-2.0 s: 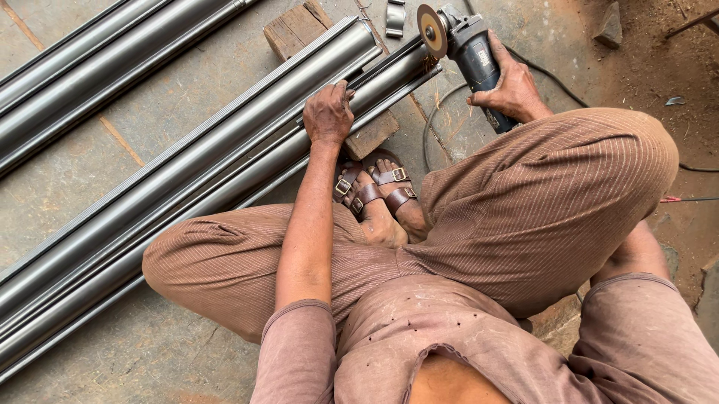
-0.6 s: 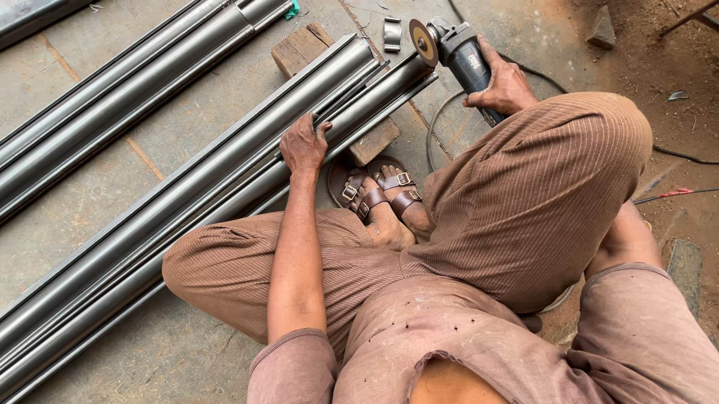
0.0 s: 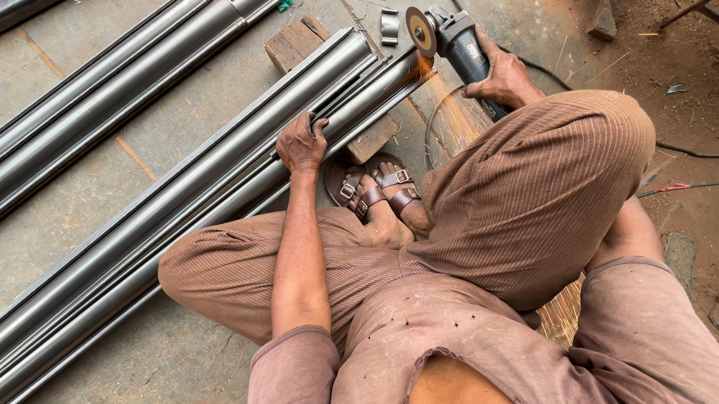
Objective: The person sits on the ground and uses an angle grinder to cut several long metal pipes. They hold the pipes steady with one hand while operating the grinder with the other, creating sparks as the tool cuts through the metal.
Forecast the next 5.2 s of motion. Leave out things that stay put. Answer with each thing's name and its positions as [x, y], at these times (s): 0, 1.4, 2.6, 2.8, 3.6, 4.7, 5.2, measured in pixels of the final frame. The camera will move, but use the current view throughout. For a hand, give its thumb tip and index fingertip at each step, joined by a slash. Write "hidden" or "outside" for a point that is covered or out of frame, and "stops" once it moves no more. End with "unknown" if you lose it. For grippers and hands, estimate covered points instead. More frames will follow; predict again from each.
angle grinder: [464, 53] [472, 51] [482, 37] [495, 27] [508, 33] hidden hidden
long curved steel slat: [225, 204] [225, 206] [223, 202] [227, 202] [162, 173] [144, 146] [143, 123]
thin dark metal strip: [333, 105] [331, 104] [331, 101] [330, 98] [266, 63] [276, 69] [263, 58]
left hand: [324, 120]/[310, 119] [324, 119]/[309, 118] [321, 117]/[309, 116] [323, 118]/[312, 118] [271, 99]/[220, 71] [240, 99]/[239, 64] [218, 66]/[221, 62]
right hand: [467, 95]/[482, 27] [472, 92]/[488, 24] [469, 79]/[501, 10] [478, 66]/[520, 1] [486, 72]/[533, 10] unknown

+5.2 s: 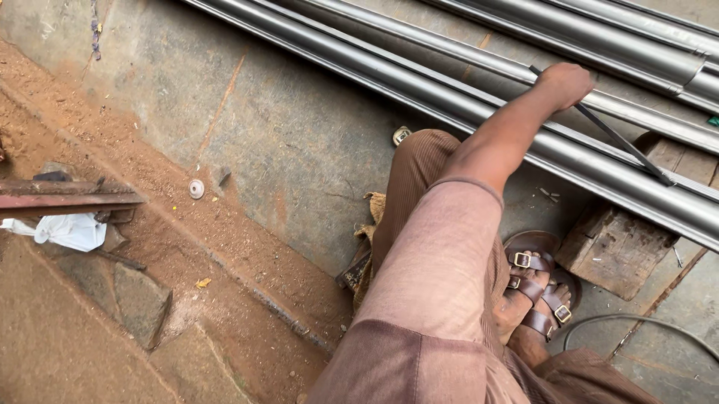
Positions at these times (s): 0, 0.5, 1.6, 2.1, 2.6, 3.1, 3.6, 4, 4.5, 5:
long curved steel slat: [483, 61] [562, 94] stops
long curved steel slat: [466, 110] [466, 110] [449, 116] [501, 131] [504, 135] [505, 137] [507, 138] [508, 141] [508, 139] [500, 138]
thin dark metal strip: [601, 126] hidden [613, 152] [660, 194] [641, 202] [661, 217] [665, 217] [665, 220] [669, 220] [661, 220]
left hand: [572, 93]/[575, 93] [582, 70]/[589, 62] [526, 172]/[576, 135] [585, 193]/[643, 172] [630, 200]/[624, 190] [636, 217]/[643, 204] [637, 220]/[644, 207] [640, 222]/[644, 208] [640, 224]/[646, 209] [637, 220]/[640, 208]

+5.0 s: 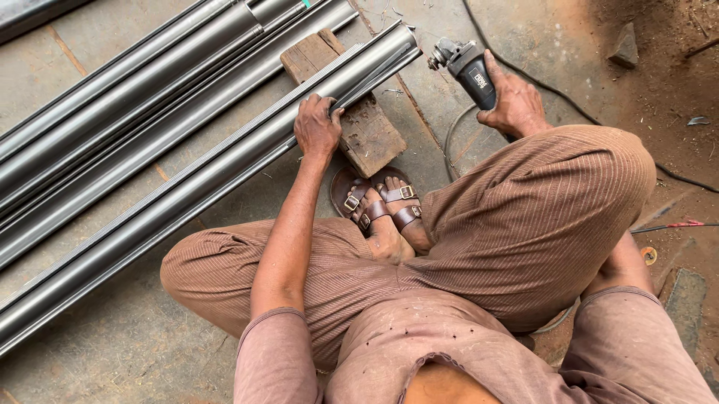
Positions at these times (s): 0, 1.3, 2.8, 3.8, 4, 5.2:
angle grinder: [474, 76] [465, 80] [459, 85] [452, 68] [452, 69] [466, 72]
thin dark metal strip: [348, 97] [347, 94] [347, 94] [324, 66] stops
left hand: [341, 112]/[332, 105] [339, 106]/[335, 98] [342, 106]/[335, 100] [318, 87]/[314, 86] stops
right hand: [480, 118]/[493, 49] [461, 121]/[483, 55] [457, 124]/[475, 58] [453, 111]/[466, 44] [453, 110]/[466, 43] [462, 111]/[485, 45]

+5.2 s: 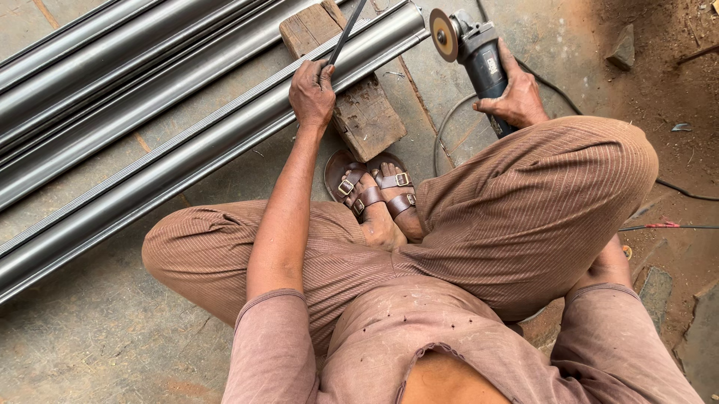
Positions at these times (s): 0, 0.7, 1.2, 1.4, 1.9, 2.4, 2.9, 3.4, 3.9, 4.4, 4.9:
angle grinder: [484, 65] [481, 68] [479, 68] [479, 65] [479, 60] [484, 59] [506, 65] [524, 67] [511, 78] stops
long curved steel slat: [216, 146] [215, 147] [215, 148] [215, 147] [213, 147] [216, 146] [218, 152] [236, 173] [242, 187] stops
thin dark metal strip: [340, 45] [340, 47] [340, 48] [341, 48] [342, 47] [345, 46] [345, 60] [354, 90] [384, 90] [378, 85] [374, 85]
left hand: [332, 68]/[328, 66] [332, 68]/[329, 68] [332, 68]/[328, 68] [333, 69]/[329, 68] [334, 67]/[329, 67] [351, 92]/[321, 73] [334, 109]/[314, 75] [350, 128]/[337, 96] [369, 103]/[368, 100] [372, 92]/[368, 90] [359, 89]/[361, 95]
right hand: [475, 106]/[506, 39] [477, 108]/[501, 41] [476, 109]/[498, 41] [475, 108]/[497, 37] [473, 104]/[497, 31] [479, 101]/[504, 29] [494, 103]/[531, 38] [513, 105]/[560, 42] [509, 119]/[535, 57] [505, 118]/[536, 55] [503, 115]/[536, 54]

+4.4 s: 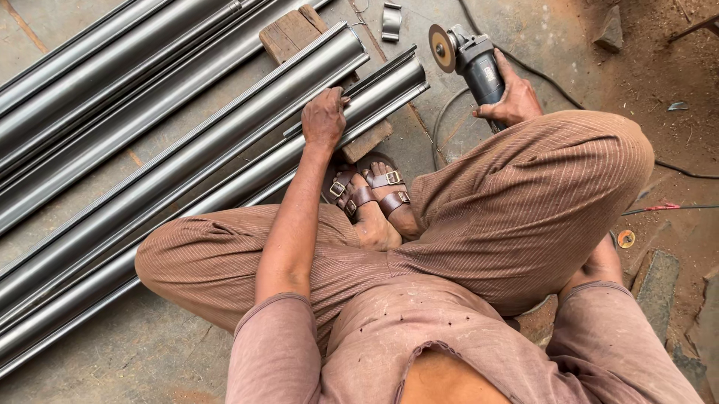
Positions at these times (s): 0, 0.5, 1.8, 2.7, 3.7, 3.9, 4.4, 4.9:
angle grinder: [481, 73] [480, 72] [472, 70] [459, 69] [455, 68] [456, 66] [450, 68] [450, 69]
right hand: [479, 114]/[504, 50] [476, 111]/[504, 48] [468, 112]/[491, 46] [455, 109]/[475, 42] [454, 109]/[473, 42] [453, 108]/[473, 42] [450, 108]/[469, 44] [452, 109]/[468, 45]

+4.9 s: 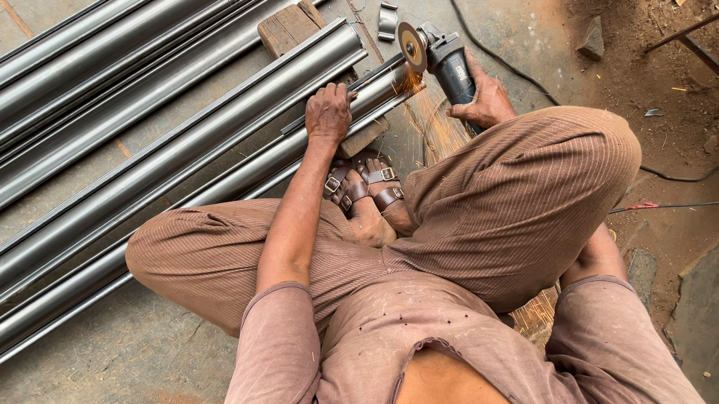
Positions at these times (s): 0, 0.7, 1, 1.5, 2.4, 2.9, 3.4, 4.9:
angle grinder: [452, 72] [452, 74] [463, 66] [459, 72] [452, 67] [459, 62] [457, 63] [486, 62]
thin dark metal strip: [353, 88] [353, 89] [352, 87] [336, 99] [338, 98] [337, 94] [336, 95] hidden
left hand: [354, 92]/[341, 98] [348, 95]/[341, 97] [358, 94]/[340, 99] [351, 131]/[321, 108] [357, 124]/[326, 104] stops
right hand: [452, 112]/[470, 49] [451, 115]/[469, 51] [454, 108]/[484, 42] [456, 114]/[478, 48] [454, 107]/[471, 45] [458, 104]/[480, 41] [460, 103]/[476, 40] [467, 98]/[514, 39]

